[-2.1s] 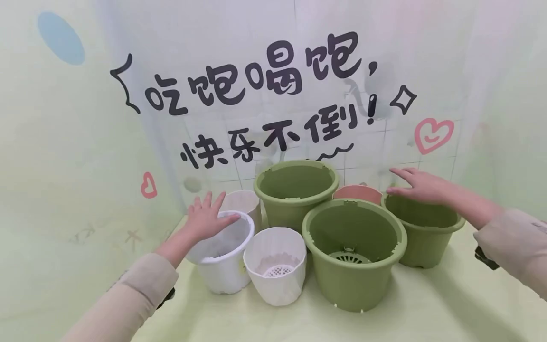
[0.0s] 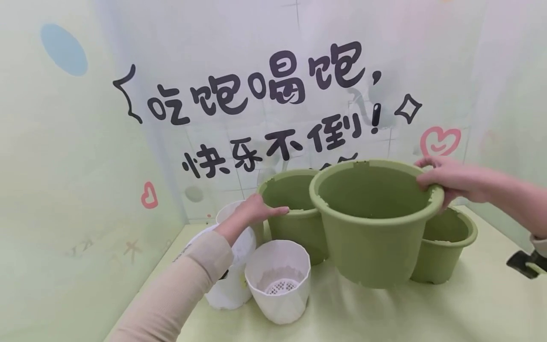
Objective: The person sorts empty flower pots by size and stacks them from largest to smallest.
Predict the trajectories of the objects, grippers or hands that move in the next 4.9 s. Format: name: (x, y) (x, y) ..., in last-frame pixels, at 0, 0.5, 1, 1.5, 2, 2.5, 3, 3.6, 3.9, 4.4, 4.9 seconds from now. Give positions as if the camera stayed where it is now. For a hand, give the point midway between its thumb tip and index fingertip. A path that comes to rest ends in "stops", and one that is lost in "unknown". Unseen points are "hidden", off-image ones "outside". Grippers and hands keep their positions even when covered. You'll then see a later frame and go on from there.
medium green flower pot: (376, 221) (371, 192) (357, 166) (316, 155) (302, 169) (299, 191) (299, 198) stops
right hand: (408, 181) (401, 151) (388, 131) (346, 130) (328, 149) (325, 179) (324, 184) (325, 187) (325, 186) (324, 189) (320, 187)

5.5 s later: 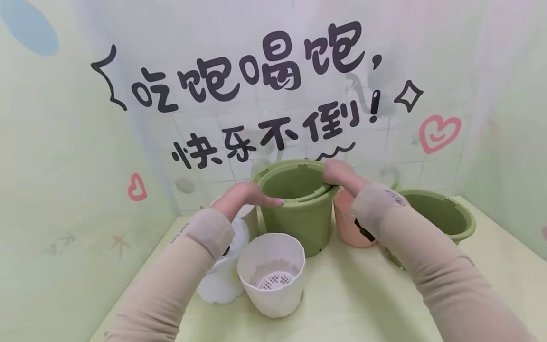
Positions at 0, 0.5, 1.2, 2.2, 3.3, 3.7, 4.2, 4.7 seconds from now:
small green flower pot with label: (432, 222) (432, 222) (432, 222) (432, 222) (431, 226) (436, 189) (389, 149) (322, 136)
right hand: (321, 179) (321, 184) (317, 171) (439, 196) (450, 199) (462, 163) (415, 119) (346, 110)

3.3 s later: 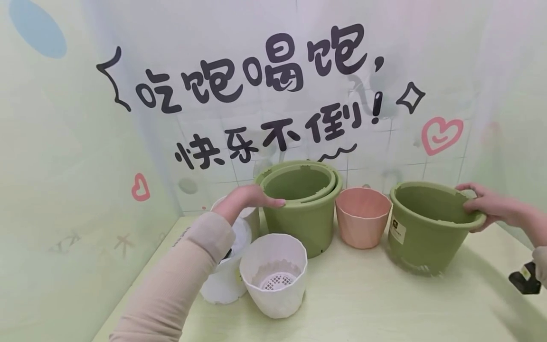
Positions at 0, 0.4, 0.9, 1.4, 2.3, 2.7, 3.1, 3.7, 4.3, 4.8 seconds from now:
small green flower pot with label: (433, 227) (438, 190) (392, 150) (325, 137) (293, 175) (294, 183) stops
right hand: (452, 200) (464, 165) (417, 120) (349, 111) (315, 159) (316, 172) (314, 177) (318, 179) (315, 181) (319, 176)

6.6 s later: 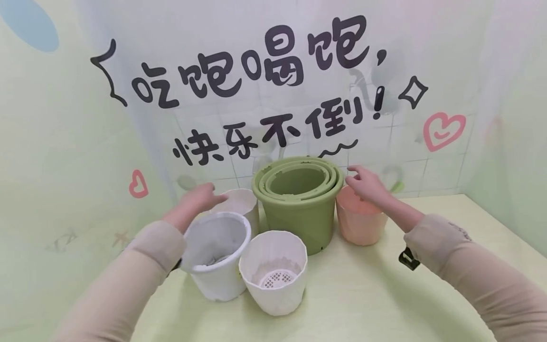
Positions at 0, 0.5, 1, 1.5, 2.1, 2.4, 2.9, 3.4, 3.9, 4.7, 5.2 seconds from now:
white flower pot with thick rim: (216, 256) (216, 256) (217, 257) (207, 241) (210, 211) (218, 186) (252, 148) (284, 148) (292, 161) (293, 167) (297, 176)
left hand: (215, 192) (176, 231) (177, 237) (167, 221) (166, 188) (171, 165) (202, 135) (238, 142) (250, 154) (254, 166) (258, 178)
right hand: (340, 172) (328, 174) stops

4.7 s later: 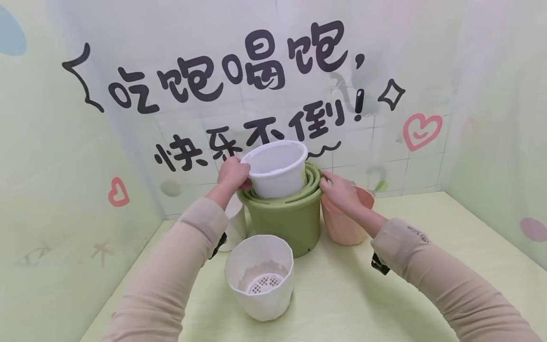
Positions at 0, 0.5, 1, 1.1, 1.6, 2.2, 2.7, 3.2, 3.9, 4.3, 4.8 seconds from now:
white flower pot with thick rim: (276, 170) (281, 177) (280, 178) (279, 178) (265, 185) stops
pink flower pot: (346, 220) (346, 220) (346, 220) (346, 220) (346, 220) (346, 220) (346, 220) (346, 215) (357, 206) (363, 169) (334, 128)
left hand: (238, 170) (242, 182) (242, 184) (241, 183) (238, 187) stops
right hand: (313, 172) (313, 172) (313, 173) (313, 173) (313, 173) (313, 173) (346, 176) (359, 197) (371, 184) (378, 148) (353, 106)

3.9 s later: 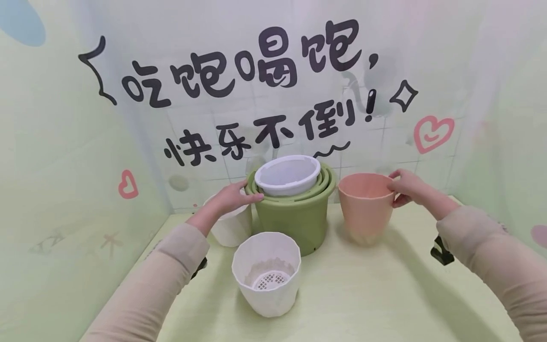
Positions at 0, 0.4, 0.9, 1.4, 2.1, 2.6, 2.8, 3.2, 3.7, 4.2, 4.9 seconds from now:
pink flower pot: (367, 206) (375, 169) (348, 127) (303, 131) (287, 157) (285, 167) (285, 171) stops
right hand: (380, 184) (389, 149) (367, 106) (326, 110) (305, 141) (302, 159) (302, 163) (300, 168) (299, 170) (317, 164) (323, 169)

